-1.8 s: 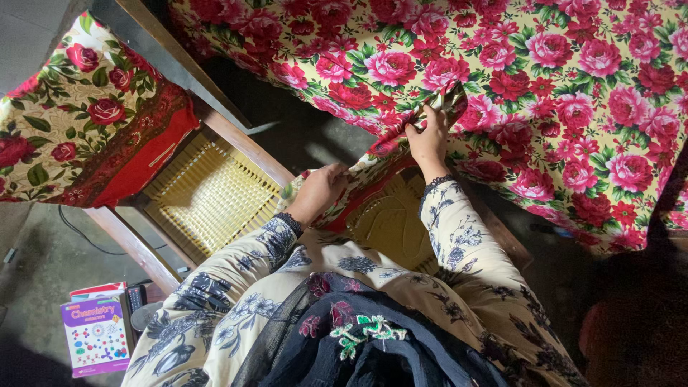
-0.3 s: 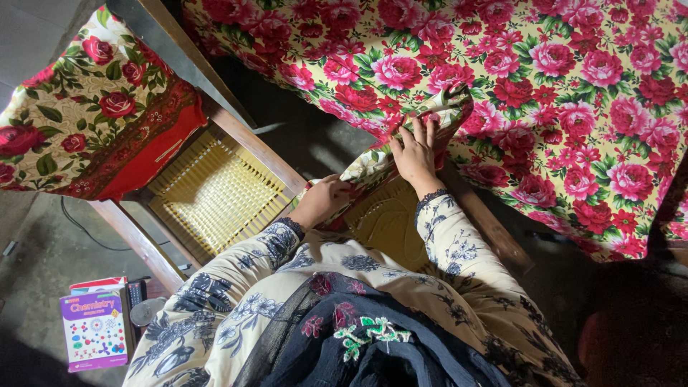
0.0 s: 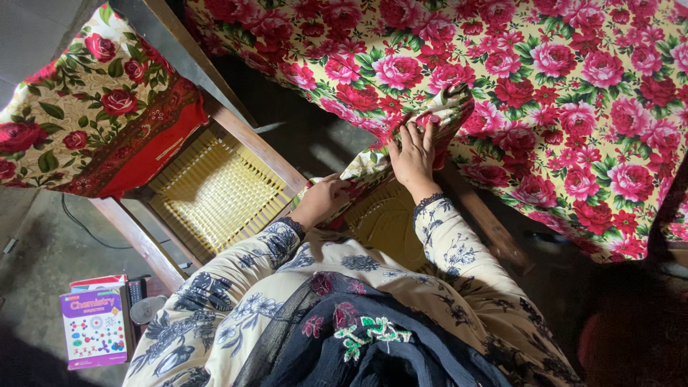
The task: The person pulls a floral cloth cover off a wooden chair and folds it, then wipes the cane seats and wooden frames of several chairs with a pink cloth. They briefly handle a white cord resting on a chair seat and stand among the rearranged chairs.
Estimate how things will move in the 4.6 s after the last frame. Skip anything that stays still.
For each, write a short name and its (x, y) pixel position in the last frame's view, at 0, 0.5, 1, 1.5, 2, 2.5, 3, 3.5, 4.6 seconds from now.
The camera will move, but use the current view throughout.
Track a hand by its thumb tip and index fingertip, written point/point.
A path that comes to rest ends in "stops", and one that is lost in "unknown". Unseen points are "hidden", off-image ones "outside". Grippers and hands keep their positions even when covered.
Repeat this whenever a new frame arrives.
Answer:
floral chair cover with red border: (380, 163) (377, 161) (379, 164) (390, 148) (386, 150) (393, 142) (387, 145) (399, 148) (391, 144)
left hand: (345, 195)/(348, 184) (345, 192)/(345, 179) (352, 192)/(351, 180) (327, 187)/(326, 175) (318, 198)/(325, 177) (322, 193)/(326, 186) (323, 193)/(327, 187) (323, 195)/(327, 185) (335, 183)/(345, 172)
right hand: (388, 142)/(402, 126) (379, 152)/(404, 129) (396, 154)/(410, 124) (360, 167)/(361, 153) (338, 199)/(332, 174) (364, 159)/(371, 137) (367, 155)/(378, 138) (351, 189)/(357, 156) (452, 97)/(444, 73)

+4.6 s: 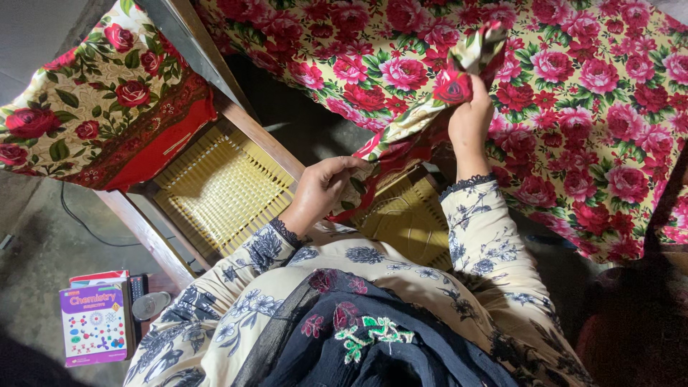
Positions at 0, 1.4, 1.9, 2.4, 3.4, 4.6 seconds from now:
floral chair cover with red border: (406, 138) (241, 184) (217, 189) (228, 221) (323, 265) (355, 365)
left hand: (352, 174)/(362, 163) (212, 183)/(213, 175) (196, 201)/(196, 190) (176, 220)/(179, 200) (303, 285)/(309, 273) outside
right hand: (466, 93)/(459, 70) (240, 199)/(229, 171) (191, 213)/(175, 173) (206, 238)/(207, 203) (328, 311)/(326, 267) outside

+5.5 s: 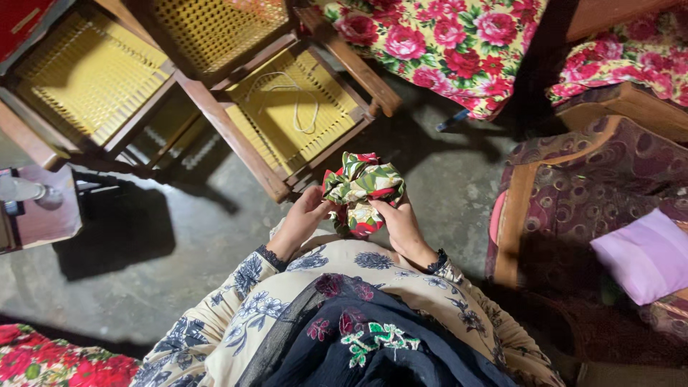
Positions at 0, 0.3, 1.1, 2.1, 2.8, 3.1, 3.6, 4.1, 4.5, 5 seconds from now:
floral chair cover with red border: (362, 191) (400, 184) (464, 108) (454, 61) stops
left hand: (331, 201)/(333, 193) (366, 186)/(366, 174) (435, 95)/(438, 93) (399, 93)/(402, 91) (348, 181)/(349, 176) (319, 217)/(320, 211) (287, 253)/(288, 245) (238, 271)/(240, 262) (192, 258)/(196, 250) (154, 233)/(158, 220)
right hand: (374, 201)/(378, 183) (432, 185)/(439, 167) (522, 70)/(540, 48) (436, 39)/(433, 31) (357, 138)/(346, 130) (327, 173)/(318, 171) (290, 215)/(282, 214) (239, 248)/(235, 249) (191, 244)/(188, 247) (158, 219)/(144, 217)

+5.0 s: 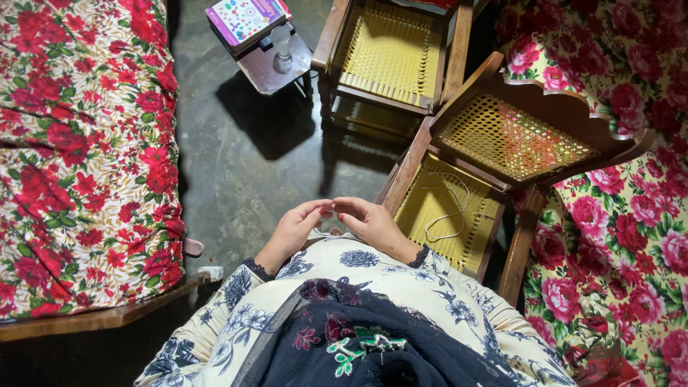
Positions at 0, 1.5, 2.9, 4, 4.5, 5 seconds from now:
floral chair cover with red border: (430, 3) (430, 3) (430, 3) (430, 3) outside outside
left hand: (320, 210)/(332, 204) (322, 97)/(335, 98) outside outside outside outside
right hand: (342, 218)/(336, 202) (338, 103)/(339, 89) outside outside outside outside

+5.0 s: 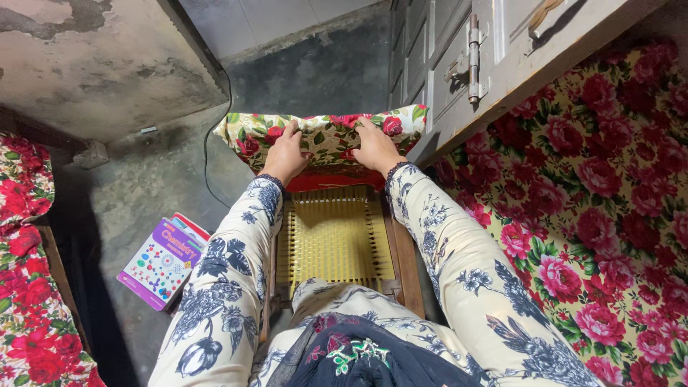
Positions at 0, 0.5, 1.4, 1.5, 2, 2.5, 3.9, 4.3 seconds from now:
floral chair cover with red border: (325, 143) (320, 126) (328, 143) (327, 143) (323, 136) (316, 85) (250, 167) (219, 155)
left hand: (308, 157)/(298, 133) (296, 102)/(292, 92) (295, 143)/(291, 131) (303, 143)/(299, 134) (306, 114)/(297, 104) (274, 28)/(277, 11) (198, 159)/(207, 138) (269, 191)/(272, 180)
right hand: (355, 151)/(356, 127) (351, 113)/(360, 85) (375, 142)/(381, 123) (372, 139)/(376, 124) (360, 117)/(361, 102) (348, 30)/(351, 5) (330, 279)/(329, 250) (318, 290)/(324, 261)

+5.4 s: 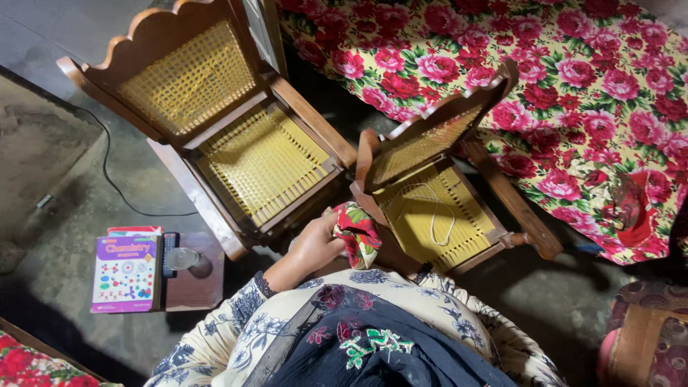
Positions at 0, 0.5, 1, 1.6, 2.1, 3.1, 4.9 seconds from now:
floral chair cover with red border: (356, 233) (407, 294) (408, 368) outside (518, 386) outside outside
left hand: (349, 239)/(355, 222) (402, 305)/(401, 279) outside/(407, 368) outside outside (621, 331)/(598, 301) (616, 333)/(612, 328)

